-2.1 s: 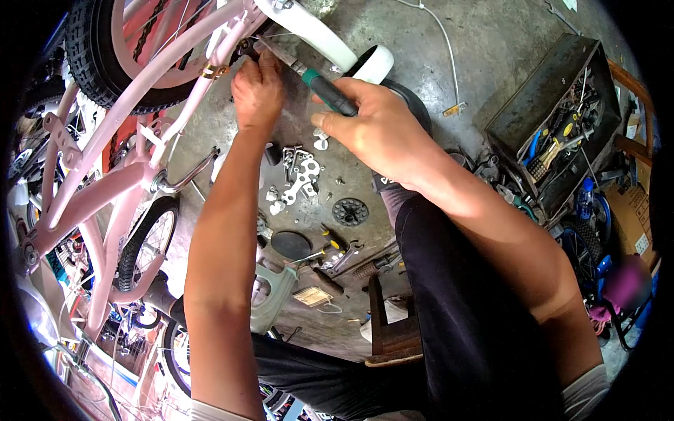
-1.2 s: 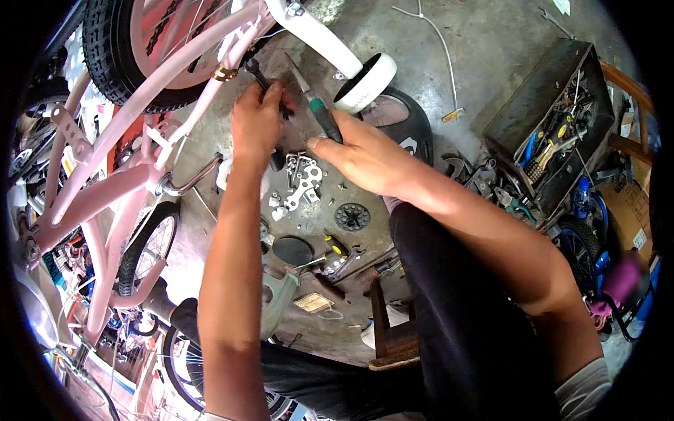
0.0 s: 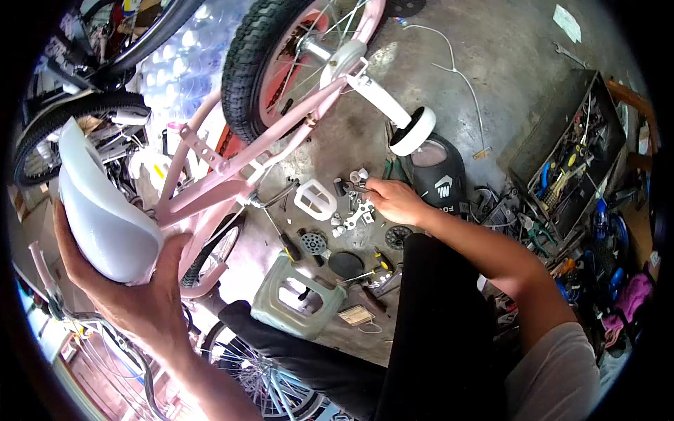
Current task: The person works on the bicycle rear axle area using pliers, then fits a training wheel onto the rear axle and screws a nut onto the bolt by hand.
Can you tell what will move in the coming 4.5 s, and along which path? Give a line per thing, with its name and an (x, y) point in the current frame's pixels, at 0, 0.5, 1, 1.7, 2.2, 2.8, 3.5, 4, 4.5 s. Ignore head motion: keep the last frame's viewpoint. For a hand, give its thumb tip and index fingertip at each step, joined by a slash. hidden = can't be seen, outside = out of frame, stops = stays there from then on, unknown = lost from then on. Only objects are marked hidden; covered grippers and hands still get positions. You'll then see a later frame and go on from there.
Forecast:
pink child's bicycle with training wheels: (223, 177) (200, 175) (186, 168) (185, 168) (186, 168) (193, 168) (219, 189) stops
small open-end wrench: (358, 188) (320, 132) (298, 95) (297, 92) (296, 92) (302, 93) hidden hidden hidden
left hand: (180, 237)/(61, 222) (102, 193)/(51, 186) (81, 175)/(55, 171) (80, 174)/(50, 168) (82, 171)/(49, 166) (86, 173)/(55, 171) (173, 223)/(74, 221) outside outside
right hand: (367, 193)/(371, 192) (327, 144)/(321, 149) (307, 100)/(308, 104) (302, 94)/(306, 95) (303, 94)/(310, 104) (310, 96)/(317, 105) (385, 228)/(390, 221) (372, 232)/(387, 227) (370, 235)/(383, 228)

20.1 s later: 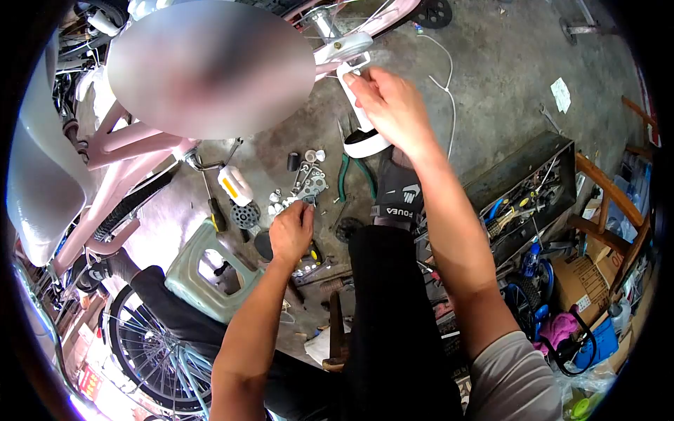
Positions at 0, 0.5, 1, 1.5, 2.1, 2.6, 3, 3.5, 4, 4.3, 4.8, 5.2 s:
pink child's bicycle with training wheels: (158, 139) (158, 139) (158, 139) (158, 139) (158, 139) (174, 129) (162, 142) (179, 164) (208, 156) stops
green-handled needle-nose pliers: (350, 161) (350, 161) (350, 161) (350, 161) (350, 161) (355, 166) (342, 231) (338, 267) stops
long steel wrench: hidden hidden hidden hidden (316, 256) hidden hidden hidden (354, 156) (370, 141) (398, 127) (411, 119)
left hand: (311, 208)/(304, 213) (336, 245)/(328, 247) (325, 290)/(318, 289) (313, 275)/(310, 272) (317, 263)/(309, 260) (373, 182)/(340, 180) (352, 253)/(324, 240) (323, 271)/(312, 266) (303, 186)/(308, 168) (309, 161)/(314, 143) (328, 154)/(327, 139) (347, 147)/(346, 144)
right hand: (354, 77)/(368, 93) (350, 87)/(368, 87) (344, 187)/(355, 190) (349, 181)/(359, 185) (399, 94)/(400, 91) (359, 87)/(353, 69) (329, 95)/(332, 87) (329, 132)/(327, 119) (371, 121)/(360, 126) (357, 120)/(346, 121) (344, 129)/(341, 138) (345, 128)/(342, 137)

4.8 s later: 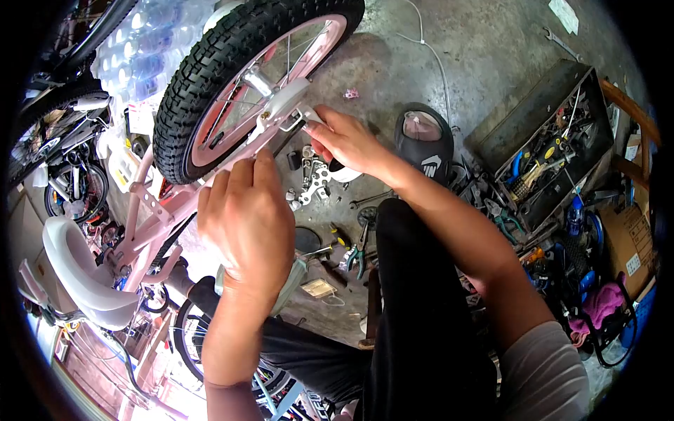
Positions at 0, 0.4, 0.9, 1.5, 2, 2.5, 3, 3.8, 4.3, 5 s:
long steel wrench: (286, 141) (293, 129) (292, 162) (295, 125) (321, 158) (349, 224) (341, 232) stops
left hand: (264, 174)/(261, 159) (275, 165)/(274, 162) (296, 181)/(298, 180) (271, 155)/(268, 153) (320, 177)/(319, 175) (352, 236)/(352, 236) (315, 238)/(294, 235) (112, 227)/(135, 220) (112, 226)/(133, 219) (112, 227)/(126, 214)
right hand: (307, 127)/(313, 134) (307, 126)/(313, 133) (322, 120)/(318, 116) (319, 129)/(328, 130) (326, 120)/(336, 119) (326, 130)/(325, 122) (324, 122)/(332, 102) (311, 128)/(314, 131) (328, 113)/(325, 111) (309, 126)/(314, 109)

